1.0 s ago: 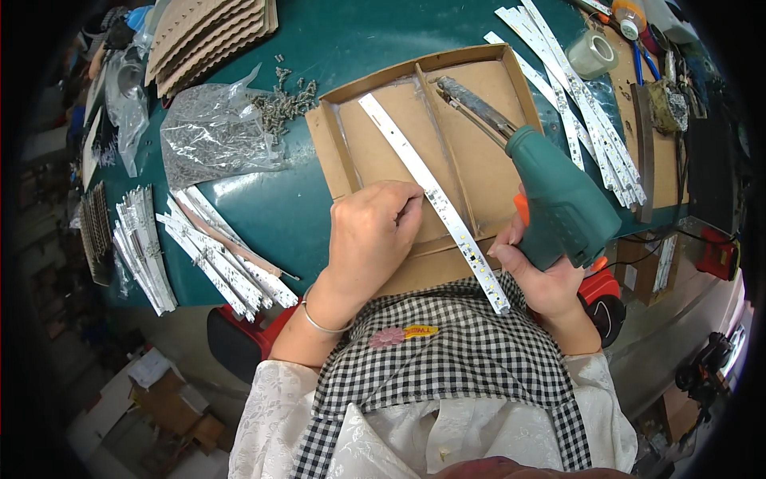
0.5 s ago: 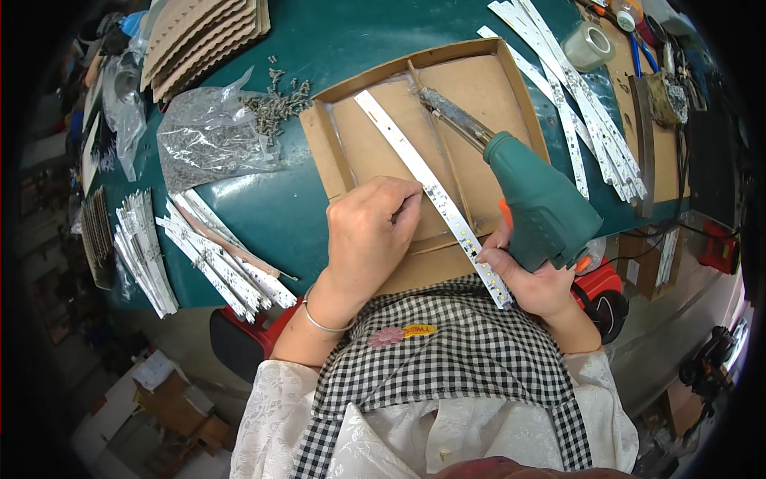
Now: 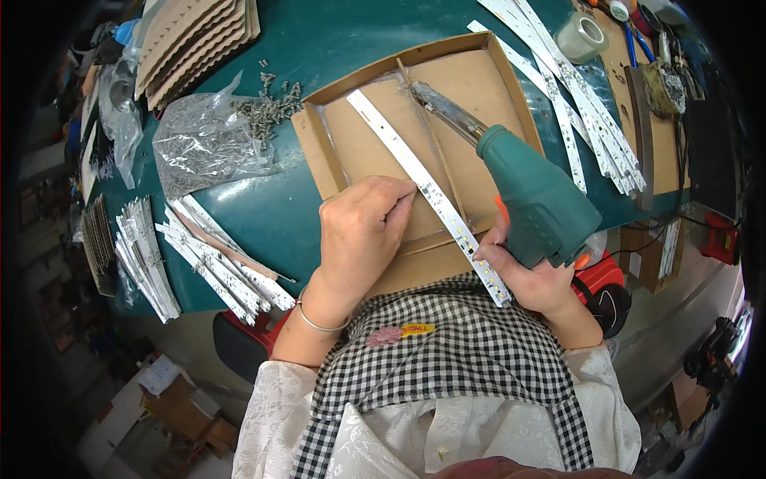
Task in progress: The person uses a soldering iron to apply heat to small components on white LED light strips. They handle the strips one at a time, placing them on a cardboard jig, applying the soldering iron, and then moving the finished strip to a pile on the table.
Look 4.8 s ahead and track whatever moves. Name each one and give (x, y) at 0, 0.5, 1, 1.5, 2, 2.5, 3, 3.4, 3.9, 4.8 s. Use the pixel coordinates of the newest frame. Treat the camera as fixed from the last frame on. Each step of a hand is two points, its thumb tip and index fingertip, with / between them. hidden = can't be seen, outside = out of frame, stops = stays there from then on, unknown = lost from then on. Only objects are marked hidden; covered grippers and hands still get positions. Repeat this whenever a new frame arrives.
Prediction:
green soldering gun: (521, 178) (517, 177) (513, 180) (512, 188) (512, 190) (513, 188) (513, 185) (511, 183) (531, 184) (565, 220)
right hand: (482, 252)/(493, 200) (482, 251)/(496, 205) (482, 249)/(494, 222) (482, 251)/(490, 235) (479, 254)/(489, 240) (482, 251)/(489, 226) (480, 252)/(494, 205) (476, 255)/(495, 214) (488, 258)/(503, 205) (547, 295)/(551, 238)

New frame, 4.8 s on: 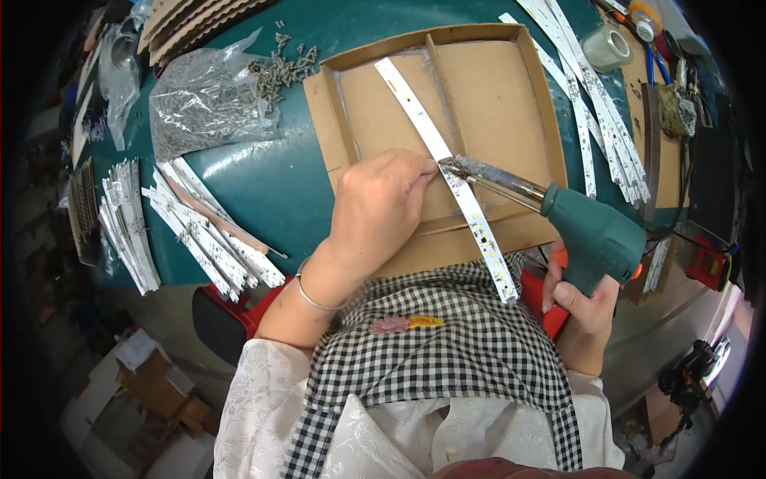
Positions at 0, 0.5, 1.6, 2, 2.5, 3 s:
green soldering gun: (577, 219) (584, 225) (631, 205) (696, 204) (662, 164) (627, 124)
right hand: (553, 291)/(561, 236) (553, 288)/(571, 234) (595, 278)/(607, 213) (625, 222)/(668, 191) (619, 176)/(639, 177) (602, 164)/(634, 144)

